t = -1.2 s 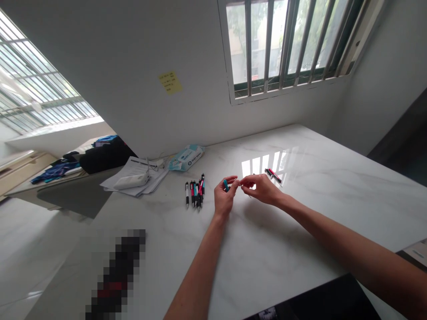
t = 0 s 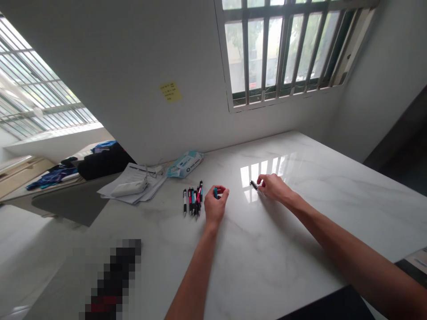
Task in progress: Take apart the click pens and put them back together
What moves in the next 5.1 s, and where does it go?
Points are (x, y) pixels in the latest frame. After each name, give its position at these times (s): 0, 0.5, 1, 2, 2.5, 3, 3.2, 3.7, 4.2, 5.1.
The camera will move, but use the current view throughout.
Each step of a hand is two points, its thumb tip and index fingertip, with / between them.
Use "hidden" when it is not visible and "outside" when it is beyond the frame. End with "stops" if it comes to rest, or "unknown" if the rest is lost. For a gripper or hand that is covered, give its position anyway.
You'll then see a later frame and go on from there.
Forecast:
teal click pen: (216, 193) (228, 193) (246, 179) (242, 183) (243, 179) (251, 178) (257, 171) (260, 183) stops
left hand: (228, 189)/(225, 191) (236, 194)/(234, 196) (248, 184)/(246, 184) (237, 181)/(234, 178) (236, 181)/(232, 182) (243, 186)/(239, 185) (244, 186)/(239, 186) (247, 191)/(246, 192) (252, 193)/(253, 193) (254, 190)/(253, 185)
right hand: (261, 187)/(258, 186) (261, 184)/(254, 182) (261, 183)/(255, 181) (243, 190)/(245, 189) (246, 180)/(245, 180) (250, 172)/(251, 172) (256, 175)/(257, 175) (262, 184)/(261, 185) (261, 184)/(258, 186) (260, 184)/(256, 184)

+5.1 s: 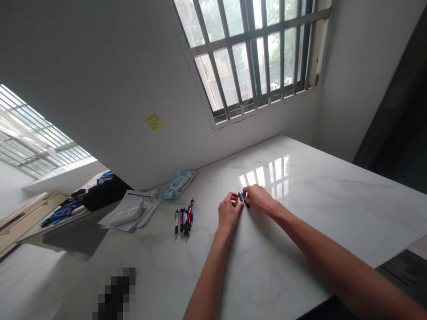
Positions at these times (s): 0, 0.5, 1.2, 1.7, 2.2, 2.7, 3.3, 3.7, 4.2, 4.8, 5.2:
left hand: (241, 204)/(240, 199) (242, 205)/(240, 197) (240, 205)/(239, 198) (243, 202)/(242, 197) (243, 203)/(238, 193) (244, 208)/(239, 192) (245, 206)/(241, 192) (247, 206)/(243, 192) (245, 206)/(238, 190) (246, 206)/(239, 189) (231, 201)/(224, 191)
right hand: (247, 197)/(244, 198) (262, 185)/(258, 184) (257, 186)/(254, 186) (257, 186)/(254, 187) (258, 187)/(254, 188) (252, 187)/(252, 183) (252, 188)/(250, 183) (252, 188)/(250, 183) (251, 192)/(248, 193) stops

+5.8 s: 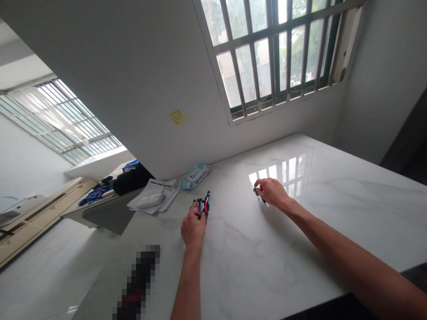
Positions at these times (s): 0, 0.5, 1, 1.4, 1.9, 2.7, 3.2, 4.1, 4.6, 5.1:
red click pen: (198, 210) (204, 201) (235, 205) (234, 207) (236, 203) (228, 207) (221, 201) (234, 213) stops
black pen grip: hidden hidden (239, 203) (239, 204) (239, 200) (233, 201) (223, 196) (231, 200) (236, 202) (234, 202)
left hand: (203, 214)/(198, 205) (204, 190)/(203, 187) (239, 205)/(240, 196) (241, 205)/(238, 198) (242, 203)/(240, 200) (233, 201)/(237, 201) (223, 201)/(226, 194) (240, 213)/(240, 218) stops
right hand: (260, 188)/(256, 188) (250, 188)/(249, 187) (238, 195)/(251, 203) (239, 196)/(251, 203) (240, 198)/(247, 202) (242, 189)/(246, 187) (242, 197)/(238, 198) (228, 207)/(237, 209) (229, 207)/(230, 201) (229, 209)/(230, 200)

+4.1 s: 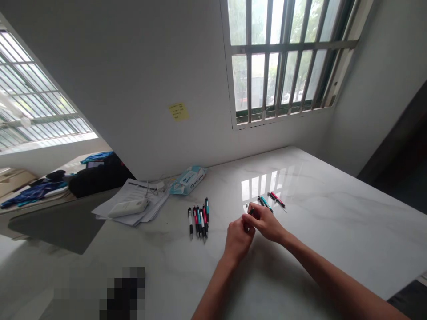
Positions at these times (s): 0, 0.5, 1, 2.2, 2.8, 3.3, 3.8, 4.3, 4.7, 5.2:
red click pen: (246, 225) (245, 221) (244, 222) (247, 223) (248, 223) (235, 218) (238, 218) (244, 220) (233, 213) (227, 212)
black pen grip: (242, 210) (248, 212) (247, 213) (249, 211) (257, 192) (253, 206) (252, 209) stops
thin pen refill: hidden hidden hidden hidden (248, 208) (234, 203) (235, 203) (247, 205) (249, 219) (258, 209)
left hand: (250, 225)/(250, 231) (250, 226)/(250, 230) (249, 225)/(249, 229) (253, 226)/(250, 229) (259, 226)/(248, 231) (245, 214)/(237, 223) (248, 216)/(240, 224) (251, 223)/(248, 225) (243, 209)/(240, 208) (237, 213)/(233, 212)
right hand: (241, 218)/(250, 220) (244, 219)/(242, 211) (244, 221)/(243, 210) (246, 220)/(243, 206) (258, 196)/(257, 185) (252, 207)/(247, 205) (252, 208)/(246, 205) (247, 206)/(246, 208) (245, 214)/(243, 215) (257, 207)/(253, 205)

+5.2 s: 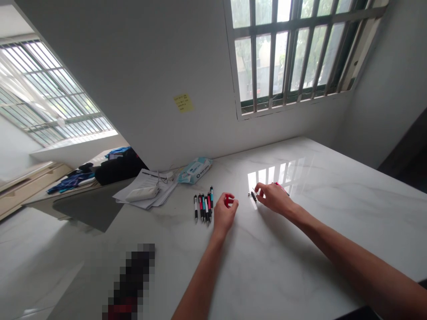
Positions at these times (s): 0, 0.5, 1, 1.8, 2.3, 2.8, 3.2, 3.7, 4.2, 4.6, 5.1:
red click pen: (228, 199) (242, 200) (247, 195) (247, 196) (246, 192) (253, 189) (256, 178) (259, 181) (262, 194) (261, 200) (261, 200)
thin pen refill: (259, 197) (261, 202) hidden hidden hidden (259, 206) (259, 206) (259, 206) hidden hidden hidden
left hand: (237, 200)/(234, 199) (242, 205)/(243, 203) (246, 200)/(247, 199) (239, 189)/(245, 187) (237, 190)/(235, 189) (249, 195)/(246, 194) (244, 195)/(242, 195) (244, 201)/(245, 200) (245, 201)/(248, 200) (248, 203)/(250, 203) (252, 204)/(254, 203)
right hand: (259, 195)/(255, 193) (265, 194)/(260, 196) (262, 196)/(259, 199) (245, 208)/(244, 204) (245, 194)/(246, 193) (253, 182)/(252, 182) (254, 182)/(258, 184) (257, 186)/(254, 187) (256, 194)/(257, 197) (259, 196)/(256, 197) (259, 197)/(257, 200)

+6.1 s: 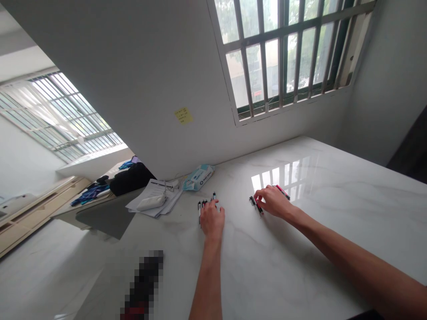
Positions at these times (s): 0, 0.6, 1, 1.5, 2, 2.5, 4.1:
teal click pen: (214, 197) (216, 202) (214, 199) (235, 207) (247, 207) (249, 204) hidden
left hand: (220, 207)/(219, 201) (219, 211)/(220, 204) (209, 201)/(209, 192) (238, 204)/(234, 183) (252, 206)/(246, 185) (250, 201)/(252, 201) unknown
right hand: (260, 200)/(255, 201) (272, 180)/(267, 180) (271, 179)/(266, 178) (246, 199)/(254, 203) (248, 195)/(260, 205) (248, 195)/(254, 200) (260, 193)/(267, 192)

